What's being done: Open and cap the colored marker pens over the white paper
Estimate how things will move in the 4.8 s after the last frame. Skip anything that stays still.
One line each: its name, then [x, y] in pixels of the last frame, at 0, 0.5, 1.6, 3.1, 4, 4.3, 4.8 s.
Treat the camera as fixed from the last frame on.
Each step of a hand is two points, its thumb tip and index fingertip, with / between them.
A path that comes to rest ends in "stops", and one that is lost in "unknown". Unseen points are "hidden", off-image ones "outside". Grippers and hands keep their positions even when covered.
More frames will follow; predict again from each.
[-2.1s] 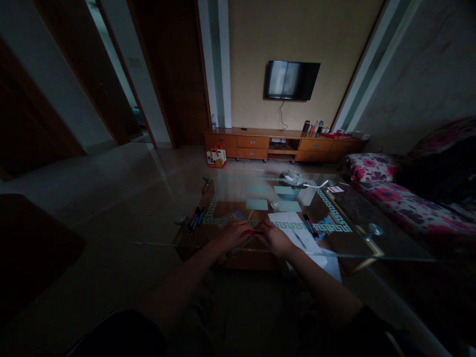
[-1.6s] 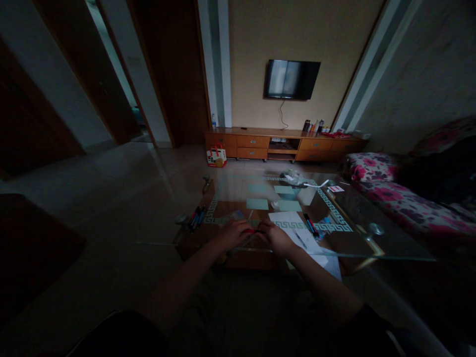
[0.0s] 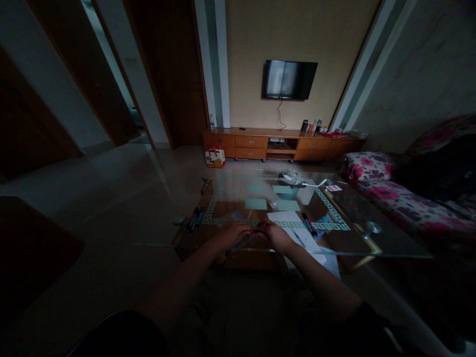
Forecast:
left hand: [250, 233]/[251, 235] [246, 229]/[248, 228] [245, 226]/[246, 225] [246, 234]/[247, 234] [249, 237]/[253, 237] stops
right hand: [258, 234]/[254, 233] [265, 227]/[261, 224] [266, 227]/[261, 218] [265, 224]/[262, 226] [259, 235]/[261, 241] stops

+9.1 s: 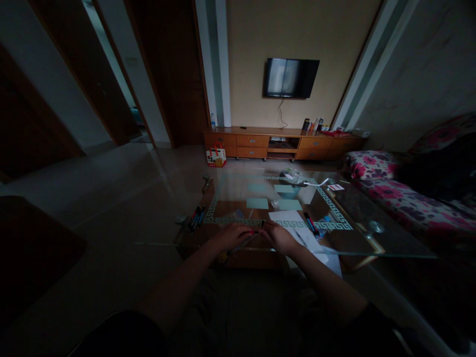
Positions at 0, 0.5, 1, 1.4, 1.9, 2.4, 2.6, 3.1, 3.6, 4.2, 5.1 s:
right hand: [262, 232]/[262, 235] [263, 234]/[261, 230] [263, 224]/[263, 223] [266, 219]/[266, 220] [268, 216]/[268, 219] [273, 217]/[273, 215] [272, 223]/[269, 217] [269, 226]/[265, 222] [269, 226]/[265, 222] [269, 227]/[265, 220] [263, 232]/[255, 219]

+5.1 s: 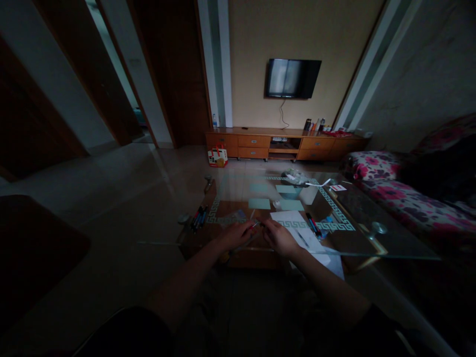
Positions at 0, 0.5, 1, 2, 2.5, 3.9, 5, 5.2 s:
thin pen refill: hidden hidden [260, 223] [263, 223] [268, 221] [268, 228] [262, 231] [262, 231]
right hand: [266, 233]/[258, 219] [265, 235]/[257, 220] [275, 226]/[271, 216] [274, 228]/[271, 223] [281, 219]/[278, 215] [284, 228]/[281, 227] [272, 223]/[272, 225] [267, 228]/[265, 230]

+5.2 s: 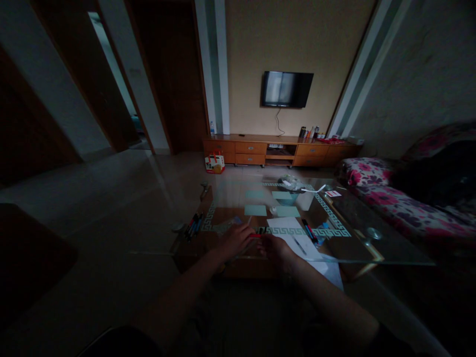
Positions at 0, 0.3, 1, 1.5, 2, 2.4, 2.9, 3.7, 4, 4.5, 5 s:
red pen: [256, 236] [258, 241] [256, 240] [252, 236] [247, 232] [246, 232] [245, 233] [244, 233] [243, 233] [245, 233] [242, 230]
right hand: [263, 236]/[261, 237] [262, 240]/[261, 237] [261, 242]/[259, 239] [267, 243]/[268, 240] [270, 246]/[268, 244] [271, 247]/[267, 246] [274, 237]/[274, 243] [279, 244]/[275, 245] [280, 246]/[277, 247] [272, 245]/[268, 244] [272, 247]/[268, 247]

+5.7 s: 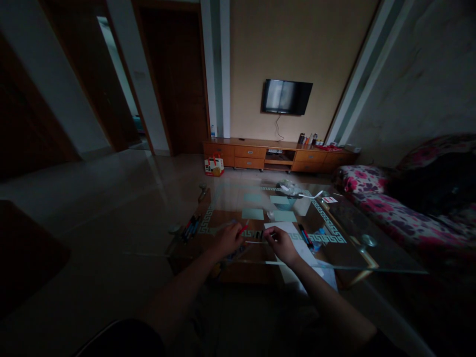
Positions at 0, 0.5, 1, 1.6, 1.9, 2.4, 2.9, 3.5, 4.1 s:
red pen: [243, 230] [253, 236] [255, 239] [256, 240] [256, 240] [256, 238] [250, 233] stops
left hand: [240, 236]/[242, 234] [252, 241]/[255, 238] [254, 249]/[257, 244] [256, 248]/[258, 243] [255, 249]/[259, 243] [257, 247]/[259, 241] [252, 240]/[252, 233] [254, 240]/[255, 226] [252, 239]/[253, 224]

